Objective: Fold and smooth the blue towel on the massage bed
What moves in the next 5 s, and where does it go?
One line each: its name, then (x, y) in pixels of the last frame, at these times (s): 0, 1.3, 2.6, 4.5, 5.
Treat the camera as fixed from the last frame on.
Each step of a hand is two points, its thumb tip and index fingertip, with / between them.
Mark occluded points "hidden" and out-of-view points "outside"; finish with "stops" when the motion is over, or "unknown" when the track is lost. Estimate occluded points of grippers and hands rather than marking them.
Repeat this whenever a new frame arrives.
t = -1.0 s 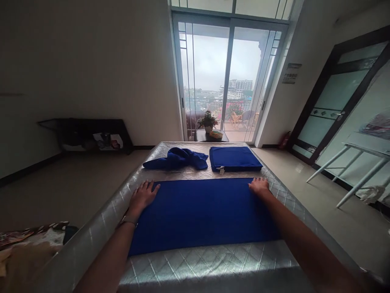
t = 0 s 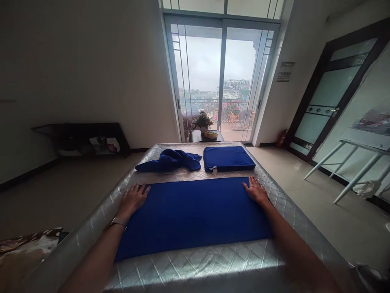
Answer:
left hand: (149, 189)/(145, 183) (149, 198)/(140, 191) (178, 201)/(177, 192) unknown
right hand: (245, 184)/(251, 177) (242, 182)/(246, 176) (248, 193)/(253, 185) (248, 204)/(254, 194) (255, 203)/(262, 193)

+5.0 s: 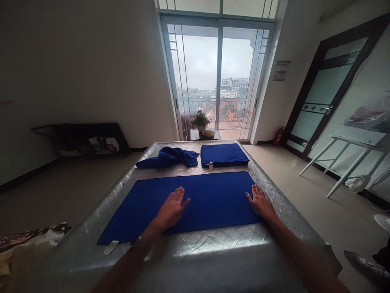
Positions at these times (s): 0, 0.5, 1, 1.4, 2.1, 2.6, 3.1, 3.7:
left hand: (187, 201)/(182, 191) (155, 217)/(151, 206) (135, 226)/(133, 213) (135, 229)/(135, 217) (199, 204)/(194, 192) (145, 207)/(142, 199) (138, 208)/(135, 198) (139, 206)/(129, 199)
right hand: (247, 194)/(253, 186) (247, 194)/(253, 186) (218, 201)/(221, 190) (201, 207)/(207, 195) (245, 203)/(252, 192) (246, 203)/(252, 193) (193, 196)/(198, 186) (245, 188)/(251, 181)

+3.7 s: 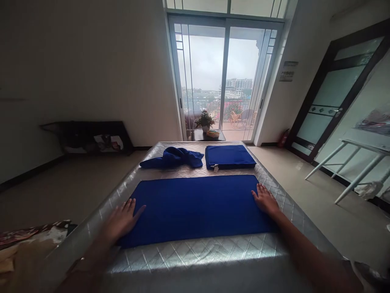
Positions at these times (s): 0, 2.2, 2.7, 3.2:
left hand: (143, 208)/(133, 200) (155, 185)/(150, 179) (258, 224)/(256, 218) (283, 229)/(281, 231)
right hand: (253, 192)/(258, 185) (248, 182)/(252, 176) (253, 177)/(251, 175) (255, 175)/(252, 175)

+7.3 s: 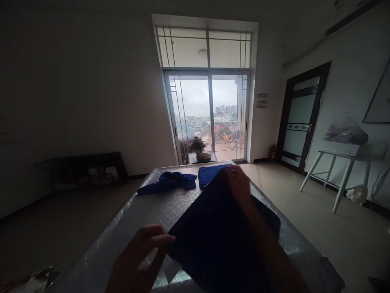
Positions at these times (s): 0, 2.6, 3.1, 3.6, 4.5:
blue towel with white tag: (222, 232) (187, 184) (194, 215) (194, 217) (193, 219)
left hand: (167, 239)/(173, 237) (142, 182)/(143, 182) (161, 242)/(161, 244) (158, 246)/(158, 247) (153, 255)/(156, 254)
right hand: (225, 170)/(225, 168) (230, 174)/(228, 173) (234, 231)/(227, 231) (237, 234)/(228, 233) (216, 226)/(220, 214)

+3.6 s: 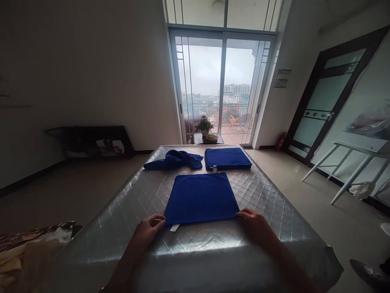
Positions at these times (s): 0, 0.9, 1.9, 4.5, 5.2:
left hand: (167, 220)/(166, 220) (162, 227)/(165, 225) (180, 213)/(181, 203) unknown
right hand: (244, 217)/(234, 215) (222, 207)/(226, 196) (223, 208)/(226, 197) (220, 181)/(223, 175) (221, 181)/(223, 175)

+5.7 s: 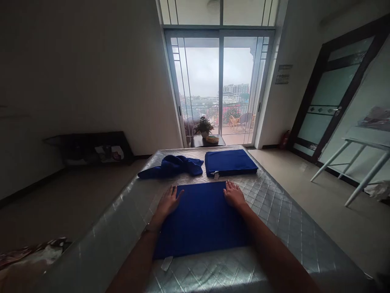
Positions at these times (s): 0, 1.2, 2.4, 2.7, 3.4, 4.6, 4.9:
left hand: (182, 192)/(176, 187) (212, 188)/(206, 183) (184, 192)/(177, 187) (184, 192)/(177, 186) (210, 191)/(203, 184) (182, 207)/(173, 197) (185, 203)/(175, 195)
right hand: (224, 189)/(227, 182) (223, 190)/(226, 182) (223, 189)/(226, 182) (223, 193)/(226, 185) (224, 195)/(227, 186) (228, 206)/(230, 195) (228, 208)/(231, 197)

